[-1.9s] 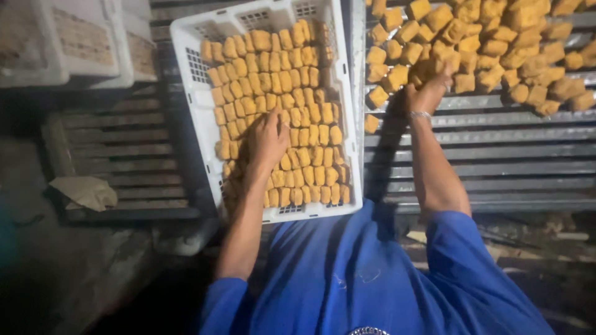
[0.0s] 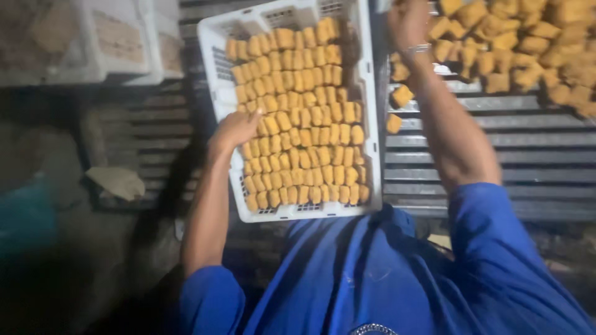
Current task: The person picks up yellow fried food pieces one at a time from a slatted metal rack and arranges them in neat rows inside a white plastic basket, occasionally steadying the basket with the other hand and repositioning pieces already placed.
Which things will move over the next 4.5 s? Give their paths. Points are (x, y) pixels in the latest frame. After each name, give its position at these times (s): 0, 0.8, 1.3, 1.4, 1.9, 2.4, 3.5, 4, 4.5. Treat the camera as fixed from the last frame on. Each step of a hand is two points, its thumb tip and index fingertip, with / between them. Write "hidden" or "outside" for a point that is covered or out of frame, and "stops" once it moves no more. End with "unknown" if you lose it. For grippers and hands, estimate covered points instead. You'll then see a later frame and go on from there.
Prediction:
white plastic basket: (292, 112) (283, 107) (275, 103) (276, 103) (277, 103) (276, 106) (274, 108) (277, 108) (284, 106)
yellow fried tofu cube: hidden (553, 153) (553, 153) (555, 164) (520, 156) stops
handful of fried tofu cubes: hidden hidden (505, 125) (505, 125) (505, 125) (502, 127) (468, 112) (434, 128) (426, 134)
left hand: (260, 110)/(253, 126) (256, 116)/(249, 118) (254, 122)/(245, 110) (255, 119)/(242, 104) (212, 107)/(202, 97) (213, 110)/(202, 101) (216, 114)/(203, 104) (217, 113)/(205, 103) (224, 108)/(209, 96)
right hand: (389, 0)/outside (421, 134)/(435, 113) (522, 159)/(529, 147) (517, 157)/(528, 145) (444, 159)/(462, 158) (490, 134)/(507, 129) (446, 125)/(474, 103) (424, 141)/(429, 121) (415, 145)/(420, 124)

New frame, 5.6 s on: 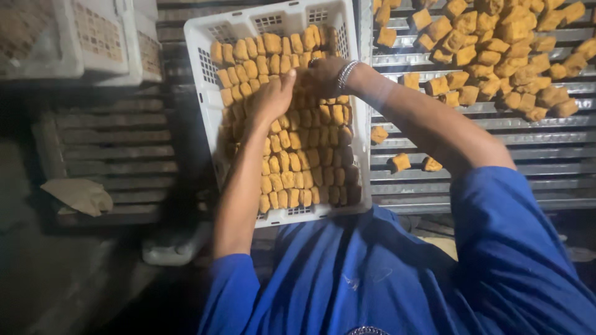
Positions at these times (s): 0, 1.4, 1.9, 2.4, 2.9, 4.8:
white plastic basket: (279, 114) (261, 116) (257, 119) (259, 118) (269, 115) (250, 126)
handful of fried tofu cubes: hidden (417, 101) (453, 100) (440, 81) (422, 68) hidden
left hand: (292, 70)/(287, 83) (203, 109)/(180, 95) (199, 114)/(179, 103) (201, 113)/(185, 105) (210, 110)/(195, 106) (199, 121)/(176, 110)
right hand: (310, 96)/(297, 87) (404, 114)/(420, 96) (425, 113)/(455, 92) (413, 96)/(446, 70) (394, 81)/(429, 54) (474, 39)/(507, 18)

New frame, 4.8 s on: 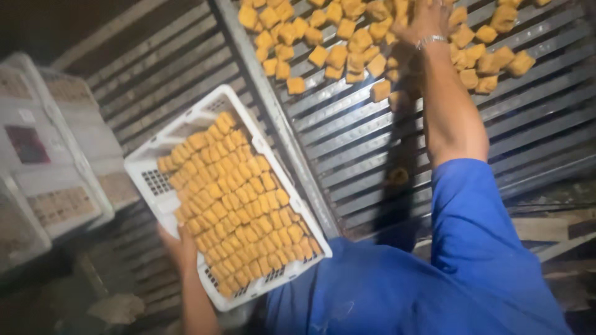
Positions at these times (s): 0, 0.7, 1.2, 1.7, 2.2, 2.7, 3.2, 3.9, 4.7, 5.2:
white plastic basket: (228, 200) (216, 201) (219, 190) (222, 182) (222, 179) (221, 180) (221, 180) (221, 182) (224, 187) (228, 185)
yellow fried tofu cube: hidden (338, 209) (338, 209) (335, 203) (341, 178) stops
handful of fried tofu cubes: hidden hidden hidden (438, 174) (433, 177) (432, 165) (414, 155) (437, 146) (407, 94) (424, 97)
left hand: (177, 220)/(159, 217) (169, 220)/(164, 222) (167, 220)/(162, 221) (169, 217)/(167, 216) (170, 217)/(169, 218) (169, 219)/(166, 217) (170, 220)/(169, 220) (173, 221)/(170, 221) (175, 223)/(171, 224) (180, 221)/(176, 221)
right hand: (392, 37)/(416, 3) (468, 59)/(491, 38) (421, 125)/(434, 108) (332, 200)/(340, 188) (411, 183)/(428, 177) (424, 174)/(443, 159) (408, 166)/(420, 148) (423, 157)/(438, 139) (401, 119)/(400, 92) (406, 106)/(441, 80)

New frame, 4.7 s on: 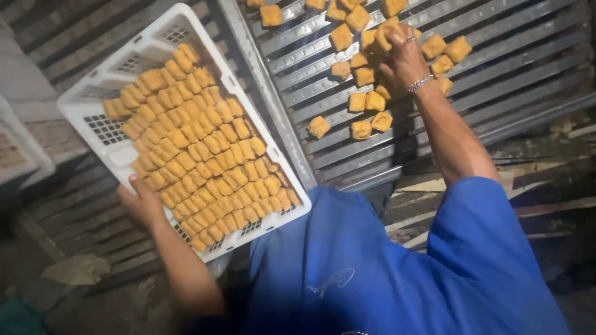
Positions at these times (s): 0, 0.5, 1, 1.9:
white plastic basket: (188, 138) (193, 135) (210, 135) (209, 135)
handful of fried tofu cubes: (390, 35) (409, 40) (412, 20) (204, 81)
left hand: (133, 177)/(128, 178) (139, 173)/(133, 174) (151, 171)/(145, 169) (184, 85)/(194, 98)
right hand: (382, 64)/(384, 33) (389, 49)/(430, 18) (387, 39)/(421, 0) (218, 93)/(211, 83)

